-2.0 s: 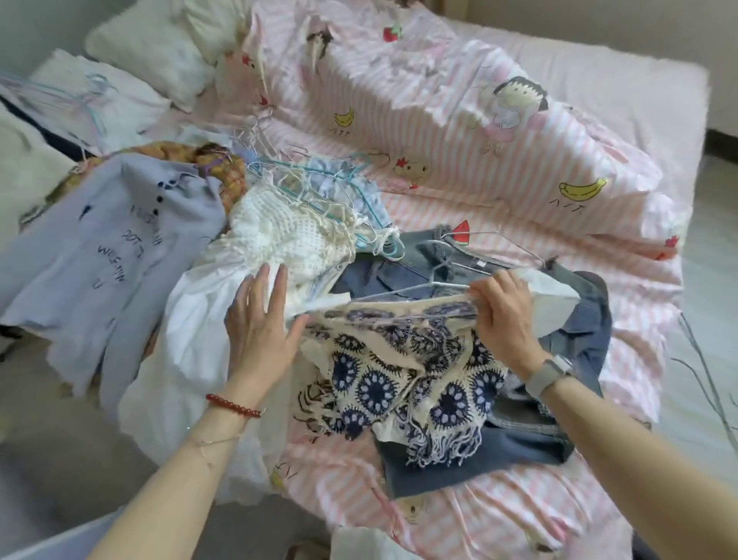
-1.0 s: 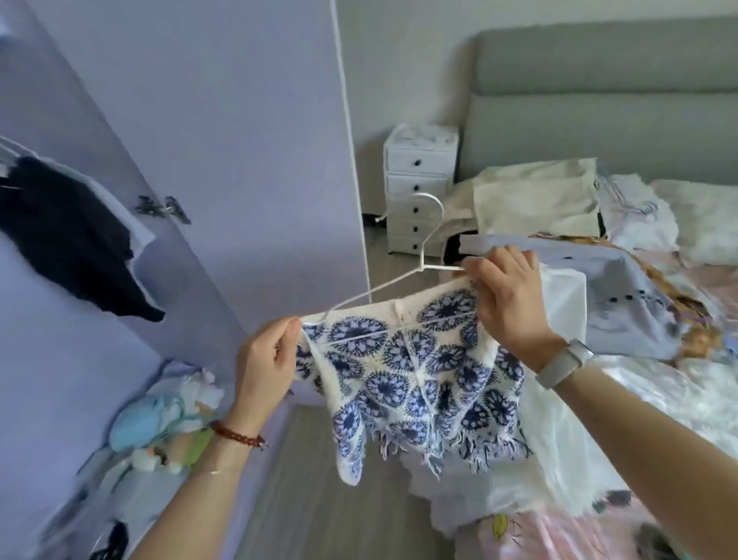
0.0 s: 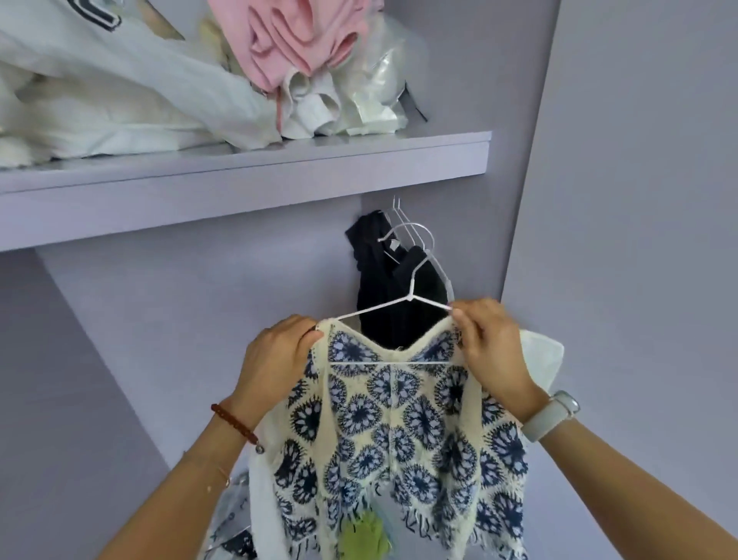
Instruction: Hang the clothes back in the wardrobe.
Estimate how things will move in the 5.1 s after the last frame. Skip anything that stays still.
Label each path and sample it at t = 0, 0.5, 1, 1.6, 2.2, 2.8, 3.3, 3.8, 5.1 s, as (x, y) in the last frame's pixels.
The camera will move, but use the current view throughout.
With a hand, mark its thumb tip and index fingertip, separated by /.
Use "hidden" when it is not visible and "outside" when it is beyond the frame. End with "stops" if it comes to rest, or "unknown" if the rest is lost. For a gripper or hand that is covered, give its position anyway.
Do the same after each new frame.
blue and white crochet cardigan on hanger: (392, 421) (336, 397) (356, 336) (392, 316) (391, 305) stops
left hand: (316, 329)/(315, 333) (250, 330)/(250, 335) (324, 243)/(323, 202) (317, 236)/(310, 178) (380, 375)/(374, 338) outside unknown
right hand: (458, 308)/(446, 301) (418, 321)/(415, 321) (410, 263)/(408, 262) (416, 253)/(409, 246) (471, 374)/(468, 345) outside unknown

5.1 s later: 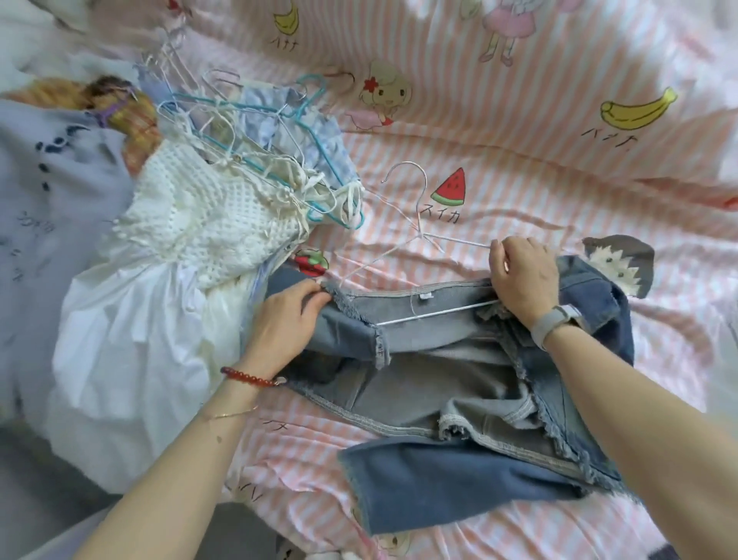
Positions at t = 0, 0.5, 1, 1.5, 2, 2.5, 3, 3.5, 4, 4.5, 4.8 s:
denim jacket on hanger: (444, 364) (300, 498) outside outside outside hidden hidden outside hidden hidden hidden
left hand: (325, 290)/(324, 295) (80, 503)/(77, 527) outside outside outside unknown
right hand: (498, 241)/(503, 264) (255, 329)/(293, 334) outside outside unknown

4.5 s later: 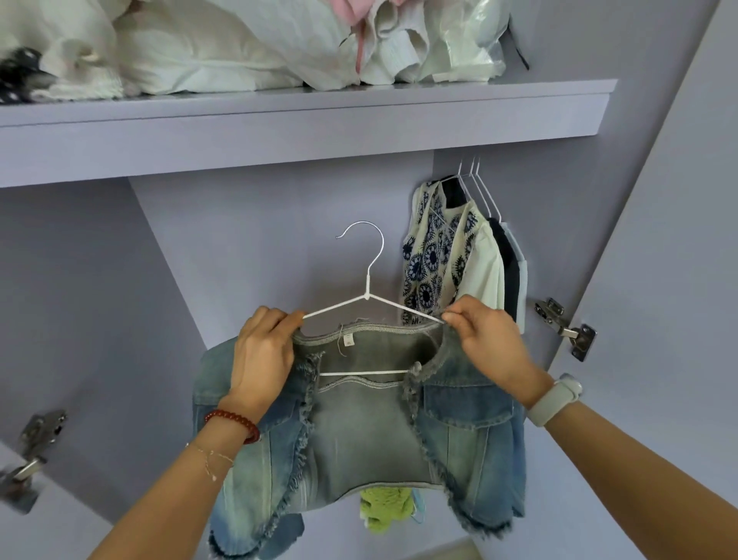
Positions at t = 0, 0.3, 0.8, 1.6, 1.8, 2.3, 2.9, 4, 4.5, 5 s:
denim jacket on hanger: (363, 421) (365, 420) (385, 424) (464, 290) (458, 291) (461, 294) (488, 318) stops
left hand: (279, 337)/(298, 319) (276, 331)/(287, 320) (326, 287)/(321, 264) (381, 172)/(368, 119) (382, 172)/(368, 120) (375, 180)/(366, 120) (579, 513)/(583, 471) outside outside unknown
right hand: (446, 309)/(444, 310) (449, 338)/(435, 317) (449, 339)/(453, 341) (478, 222)/(476, 235) (476, 221)/(475, 230) (480, 245)/(486, 225) outside unknown

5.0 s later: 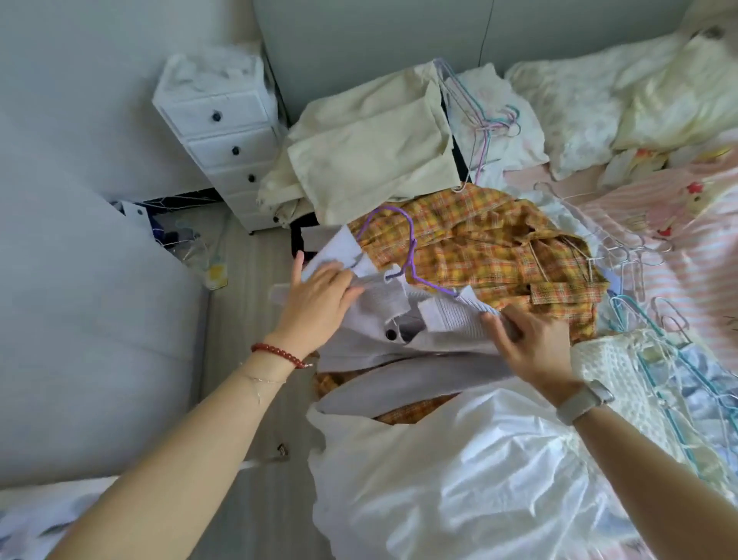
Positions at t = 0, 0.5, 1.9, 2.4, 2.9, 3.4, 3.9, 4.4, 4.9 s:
lavender lettered sweater on hanger: (398, 323) (247, 555) outside outside outside outside stops
orange plaid shirt on hanger: (484, 248) (484, 248) (484, 248) (484, 248) (484, 248) (484, 248) (484, 248) (484, 248) (430, 312)
left hand: (357, 284)/(348, 280) outside unknown
right hand: (489, 310)/(510, 338) (196, 502)/(251, 482) unknown

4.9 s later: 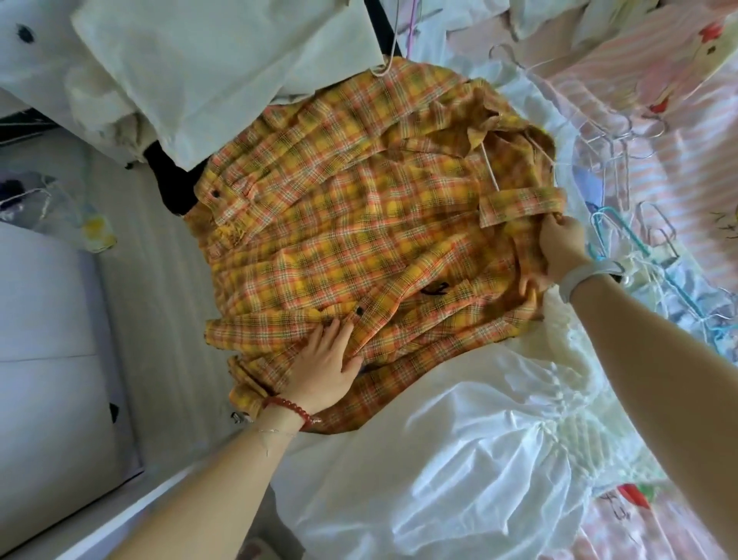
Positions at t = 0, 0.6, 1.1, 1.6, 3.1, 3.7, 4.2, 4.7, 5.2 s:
orange plaid shirt on hanger: (375, 242) (302, 310) outside outside hidden hidden hidden hidden hidden
left hand: (358, 352)/(348, 316) (202, 349)/(158, 280) outside unknown
right hand: (548, 215)/(535, 220) (349, 451)/(336, 426) outside/(333, 527) unknown

